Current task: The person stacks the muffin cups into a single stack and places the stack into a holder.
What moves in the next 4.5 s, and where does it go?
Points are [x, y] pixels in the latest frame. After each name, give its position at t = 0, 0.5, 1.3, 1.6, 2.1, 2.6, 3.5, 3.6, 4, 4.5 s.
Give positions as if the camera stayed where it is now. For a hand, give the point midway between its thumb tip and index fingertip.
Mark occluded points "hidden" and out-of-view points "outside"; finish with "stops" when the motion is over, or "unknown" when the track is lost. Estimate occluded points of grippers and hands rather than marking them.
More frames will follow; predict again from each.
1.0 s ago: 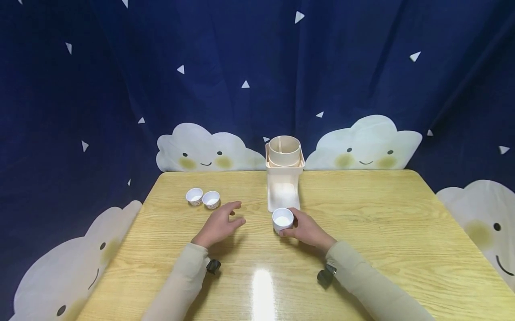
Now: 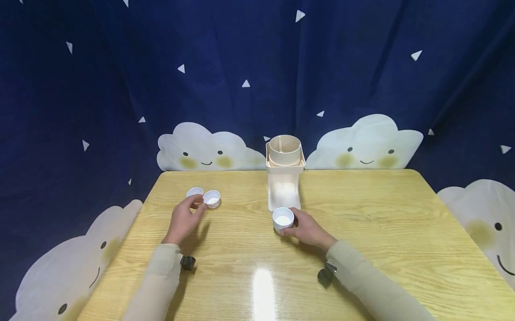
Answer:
left hand: [206, 200] [194, 198] [195, 192] [197, 193] [197, 194] [199, 195] [196, 195] stops

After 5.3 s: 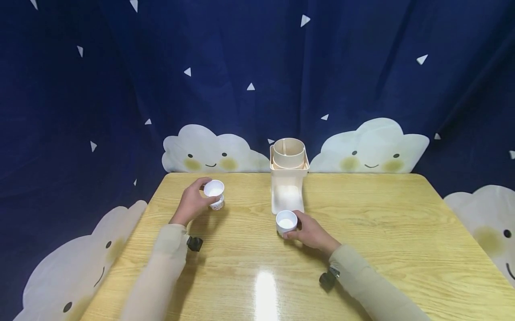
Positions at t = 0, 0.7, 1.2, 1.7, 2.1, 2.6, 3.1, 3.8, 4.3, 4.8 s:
white muffin cup: [214, 190] [240, 196] [249, 199] [261, 201] [269, 205] [276, 207] [281, 209] [285, 213] [286, 218] [287, 219]
left hand: [217, 189] [243, 196] [254, 198] [265, 201] [273, 204] [281, 206] [285, 208] [288, 212] [289, 216] [289, 218]

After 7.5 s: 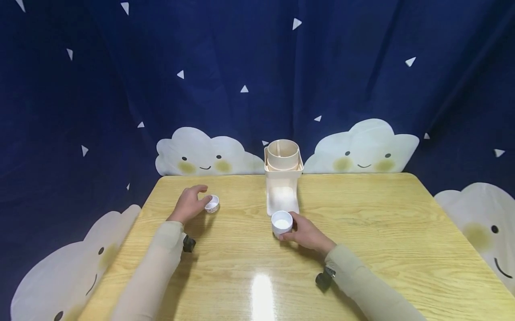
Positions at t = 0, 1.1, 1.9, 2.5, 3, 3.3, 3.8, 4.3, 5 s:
white muffin cup: [212, 204] [210, 204] [210, 203] [211, 202] [226, 200] [236, 199] [257, 207] [273, 211] [279, 219]
left hand: [211, 191] [212, 202] [213, 203] [215, 202] [231, 199] [241, 199] [261, 208] [278, 214] [283, 219]

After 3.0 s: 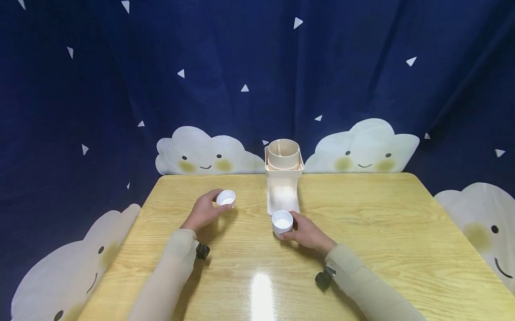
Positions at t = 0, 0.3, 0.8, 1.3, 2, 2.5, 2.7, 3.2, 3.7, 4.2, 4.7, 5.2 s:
stack of white muffin cups: [282, 223] [282, 223] [282, 223] [284, 226] [284, 227] [283, 228] [284, 228] [283, 227] [283, 223] [282, 223] [285, 223] [296, 225]
white muffin cup: [226, 199] [237, 198] [257, 206] [274, 210] [280, 218] [281, 216] [282, 218] [282, 218] hidden hidden hidden hidden
left hand: [232, 199] [241, 199] [262, 207] [278, 214] [283, 218] [285, 217] [285, 217] [285, 216] [278, 209] [266, 208] [267, 214] [278, 213]
right hand: [282, 227] [282, 227] [282, 227] [282, 228] [281, 227] [282, 226] [282, 226] [282, 226] [282, 225] [280, 225] [282, 225] [294, 225]

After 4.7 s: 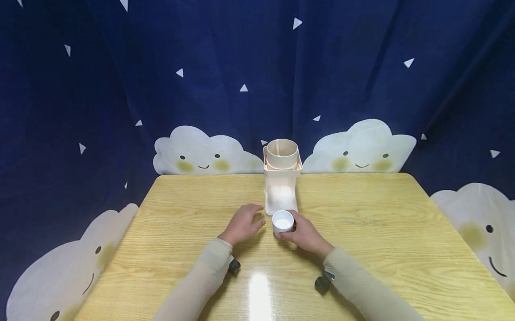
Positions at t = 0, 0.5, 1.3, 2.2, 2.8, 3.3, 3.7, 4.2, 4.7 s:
stack of white muffin cups: [283, 223] [294, 225] [297, 224] [309, 214] [325, 195] [335, 179] [340, 169] [327, 145] [300, 126]
left hand: [266, 214] [276, 213] [285, 217] stops
right hand: [281, 225] [292, 224] [296, 225] [307, 214] [325, 193] [333, 173] [337, 166] [325, 142] [297, 121]

